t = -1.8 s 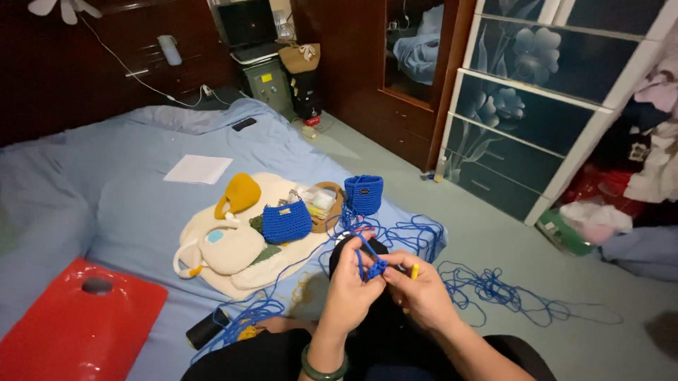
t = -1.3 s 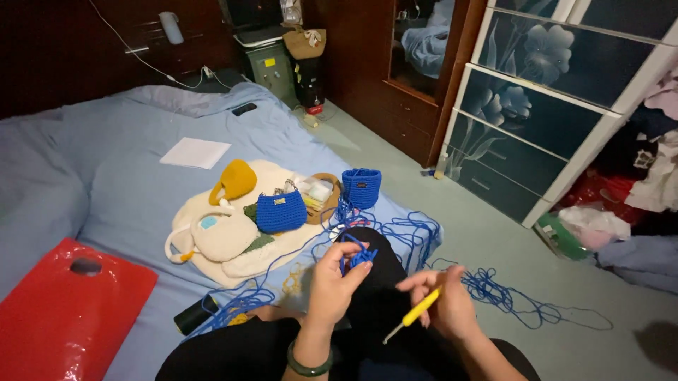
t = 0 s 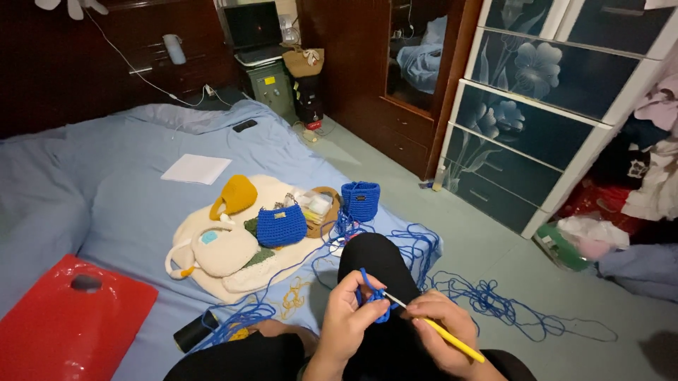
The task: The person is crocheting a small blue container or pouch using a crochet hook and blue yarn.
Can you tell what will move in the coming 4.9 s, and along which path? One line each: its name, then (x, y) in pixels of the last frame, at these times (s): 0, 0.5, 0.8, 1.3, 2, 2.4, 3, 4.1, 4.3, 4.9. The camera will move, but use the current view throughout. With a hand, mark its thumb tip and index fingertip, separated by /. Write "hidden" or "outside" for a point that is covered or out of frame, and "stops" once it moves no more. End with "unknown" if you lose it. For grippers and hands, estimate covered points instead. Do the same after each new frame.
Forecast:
yellow crochet hook: (438, 328) (434, 328) (445, 315) (436, 306) (430, 302) (434, 295) (431, 295) (425, 326) (416, 332) (441, 351)
small blue crochet piece in progress: (379, 305) (387, 296) (391, 302) (388, 300) (385, 298) (388, 287) (387, 302) (379, 282) (378, 278) (391, 296)
left hand: (387, 299)/(383, 290) (394, 302)/(391, 279) (400, 310)/(398, 280) (400, 308)/(394, 272) (392, 305)/(387, 270) (395, 294)/(386, 265) (394, 306)/(394, 271) (377, 287)/(375, 264) (379, 286)/(360, 257) (391, 302)/(392, 269)
right hand: (415, 320)/(407, 310) (405, 311)/(405, 303) (417, 307)/(412, 296) (408, 302)/(405, 291) (407, 302)/(397, 288) (414, 291)/(404, 275) (416, 298)/(407, 287) (400, 308)/(389, 296) (393, 305)/(386, 293) (403, 321)/(396, 314)

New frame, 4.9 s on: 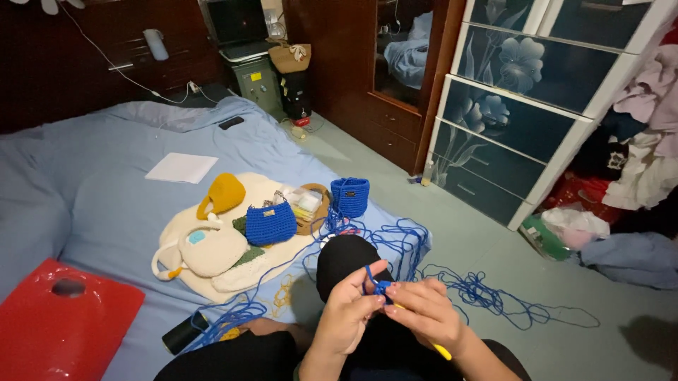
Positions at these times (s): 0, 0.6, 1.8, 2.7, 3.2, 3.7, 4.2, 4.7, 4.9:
yellow crochet hook: (432, 343) (442, 360) (443, 300) (454, 295) (456, 303) (455, 310) (449, 305) (436, 328) (439, 338)
small blue crochet piece in progress: (382, 290) (391, 301) (382, 299) (392, 305) (392, 306) (390, 302) (389, 312) (380, 305) (380, 304)
left hand: (382, 297)/(383, 263) (389, 308)/(404, 276) (381, 302)/(390, 277) (386, 290)/(406, 285) (389, 292)/(406, 287) (387, 285)/(398, 305) (391, 292)/(376, 314) (384, 293)/(396, 277) (388, 304)/(396, 280)
right hand: (395, 314)/(388, 308) (404, 324)/(395, 321) (420, 303)/(407, 294) (436, 295)/(428, 289) (434, 304)/(423, 298) (424, 307)/(416, 301) (423, 308)/(412, 305) (407, 316)/(400, 310) (406, 318)/(398, 312)

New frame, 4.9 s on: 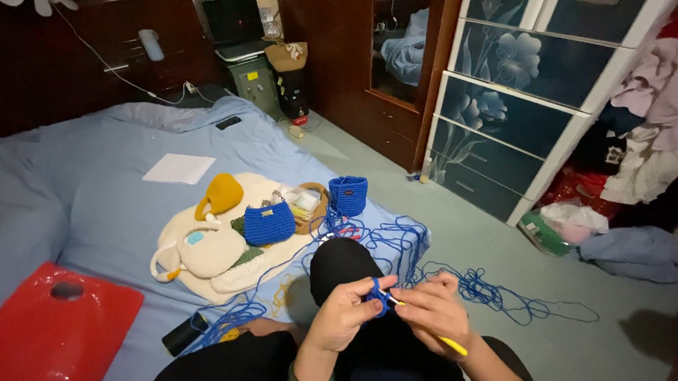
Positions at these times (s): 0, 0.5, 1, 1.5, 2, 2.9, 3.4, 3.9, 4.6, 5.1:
yellow crochet hook: (436, 336) (442, 311) (436, 321) (437, 311) (429, 285) (440, 305) (445, 307) (425, 302) (435, 286) (438, 287)
small blue crochet piece in progress: (378, 303) (380, 306) (376, 310) (393, 295) (394, 300) (387, 304) (379, 315) (387, 305) (385, 310) (381, 312)
left hand: (386, 302)/(394, 278) (378, 292)/(396, 287) (384, 294)/(399, 294) (407, 304)/(409, 294) (377, 298)/(391, 294) (393, 302)/(387, 264) (384, 314)/(398, 280) (398, 313)/(395, 278) (386, 310)/(393, 285) (380, 312)/(391, 287)
right hand: (404, 316)/(396, 310) (415, 311)/(405, 302) (407, 318)/(396, 309) (414, 302)/(405, 296) (417, 288)/(411, 278) (421, 308)/(412, 300) (433, 311)/(425, 311) (413, 304)/(407, 291) (424, 286)/(416, 288) (421, 293)/(415, 292)

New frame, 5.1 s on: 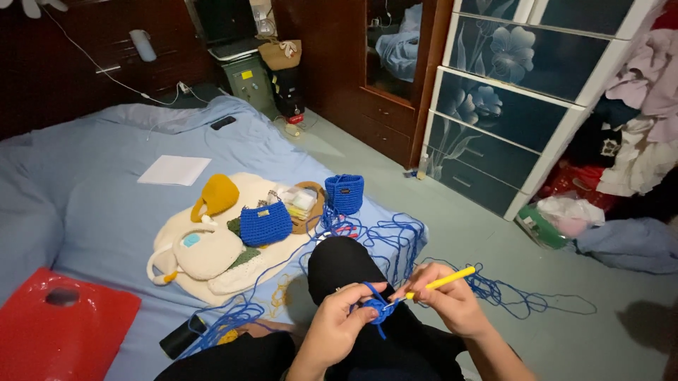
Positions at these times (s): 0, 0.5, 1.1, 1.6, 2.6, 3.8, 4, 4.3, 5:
yellow crochet hook: (434, 284) (429, 292) (421, 276) (418, 276) (419, 323) (442, 285) (433, 310) (446, 322) (431, 294)
small blue crochet piece in progress: (378, 310) (375, 300) (378, 297) (377, 295) (380, 288) (381, 304) (372, 299) (382, 308) (390, 305)
left hand: (377, 309)/(387, 285) (375, 298)/(381, 276) (382, 307)/(379, 270) (383, 303)/(380, 267) (384, 294)/(370, 264) (387, 313)/(396, 293) (385, 301)/(389, 306) (390, 310)/(396, 321) (389, 311)/(390, 276)
right hand: (417, 290)/(411, 289) (409, 295)/(402, 294) (415, 275)/(410, 276) (413, 273)/(406, 275) (401, 313)/(392, 298) (430, 290)/(418, 286) (416, 314)/(408, 304) (414, 319)/(404, 313) (415, 296)/(405, 287)

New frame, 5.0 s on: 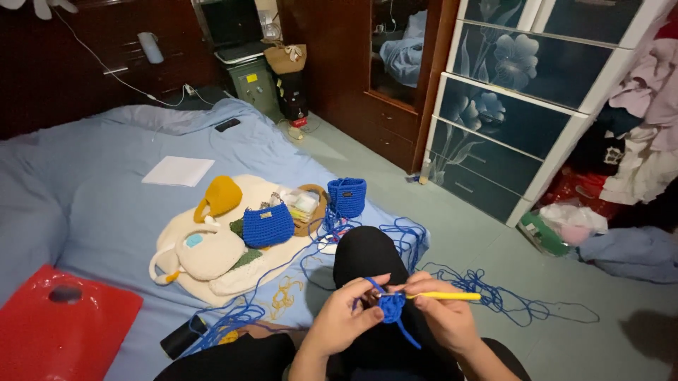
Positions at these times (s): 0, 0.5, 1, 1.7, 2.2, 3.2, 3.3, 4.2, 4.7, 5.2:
yellow crochet hook: (432, 296) (426, 327) (451, 313) (434, 305) (436, 289) (429, 338) (436, 331) (441, 305) (428, 334) (450, 305)
left hand: (390, 313)/(392, 278) (398, 302)/(387, 269) (390, 313)/(395, 277) (414, 320)/(402, 318) (396, 313)/(396, 301) (391, 304)/(390, 292) (389, 305)/(396, 295) (394, 308)/(400, 304) (400, 308)/(389, 273) (382, 310)/(385, 275)
right hand: (416, 299)/(406, 289) (411, 313)/(398, 308) (434, 315)/(425, 315) (422, 304)/(414, 296) (425, 289)/(415, 286) (405, 319)/(399, 314) (411, 322)/(401, 317) (431, 305)/(417, 304) (407, 321)/(400, 315) (439, 309)/(427, 307)

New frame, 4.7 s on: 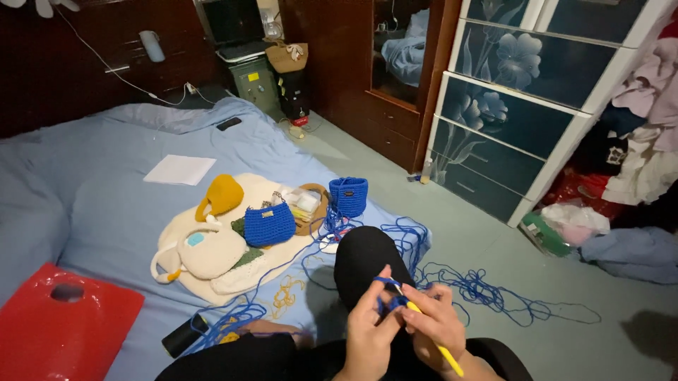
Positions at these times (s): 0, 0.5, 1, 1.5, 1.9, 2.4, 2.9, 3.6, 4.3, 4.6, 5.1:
yellow crochet hook: (430, 331) (452, 303) (426, 287) (438, 281) (441, 285) (429, 346) (445, 298) (446, 308) (418, 327) (448, 310) (440, 278)
left hand: (402, 305)/(390, 271) (384, 307)/(387, 273) (386, 306)/(386, 277) (385, 311)/(389, 284) (380, 309)/(388, 282) (398, 308)/(400, 281) (378, 308)/(394, 287) (402, 309)/(404, 318) (392, 301)/(385, 269) (386, 307)/(382, 268) (389, 314)/(390, 273)
right hand: (409, 318)/(401, 313) (440, 307)/(429, 305) (426, 287)/(418, 286) (429, 281)/(416, 283) (424, 291)/(414, 290) (397, 319)/(400, 315) (429, 299)/(416, 296) (431, 308)/(419, 301) (403, 321)/(394, 309) (430, 313)/(419, 305) (446, 269)/(431, 275)

